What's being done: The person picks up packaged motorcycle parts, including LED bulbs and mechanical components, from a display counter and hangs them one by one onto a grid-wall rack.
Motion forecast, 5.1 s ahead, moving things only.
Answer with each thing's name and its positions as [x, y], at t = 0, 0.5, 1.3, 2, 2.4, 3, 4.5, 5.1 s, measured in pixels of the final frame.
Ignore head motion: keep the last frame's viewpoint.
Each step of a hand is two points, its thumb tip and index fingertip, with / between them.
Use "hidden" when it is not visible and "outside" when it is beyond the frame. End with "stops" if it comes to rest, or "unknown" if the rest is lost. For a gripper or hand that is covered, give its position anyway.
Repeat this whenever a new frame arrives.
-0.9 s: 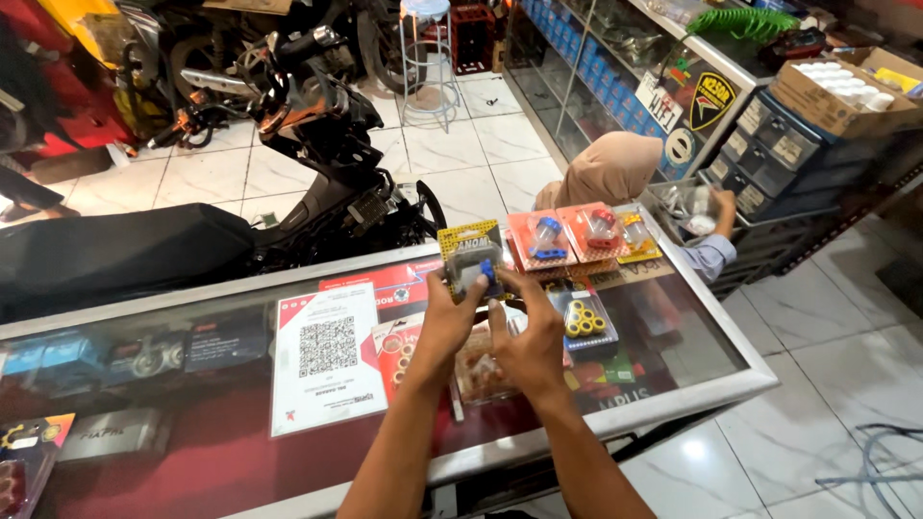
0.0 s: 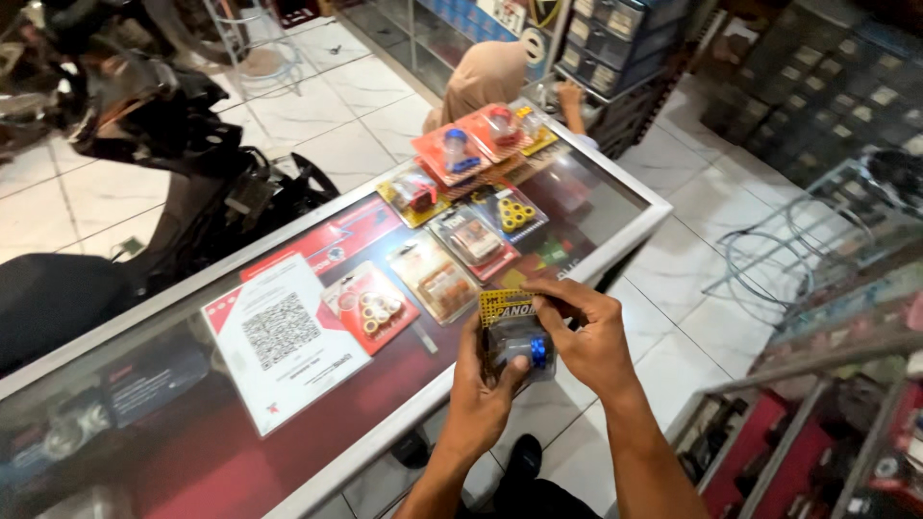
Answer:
yellow blister pack with blue parts: [516, 334] [719, 316] outside outside outside outside outside outside
left hand: [525, 356]/[496, 307] [661, 327]/[659, 318] outside outside outside outside outside outside
right hand: [536, 302]/[526, 284] [769, 300]/[778, 283] outside outside outside outside outside outside

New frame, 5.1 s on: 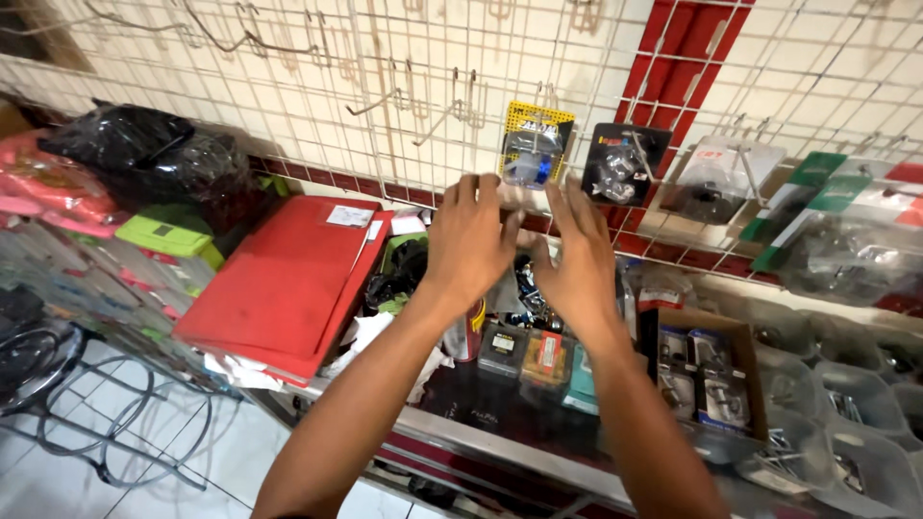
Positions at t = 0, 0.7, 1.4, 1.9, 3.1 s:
left hand: [514, 220]/[494, 184] [479, 406]/[447, 372] outside outside unknown
right hand: [540, 241]/[552, 183] [533, 400]/[530, 346] outside outside unknown

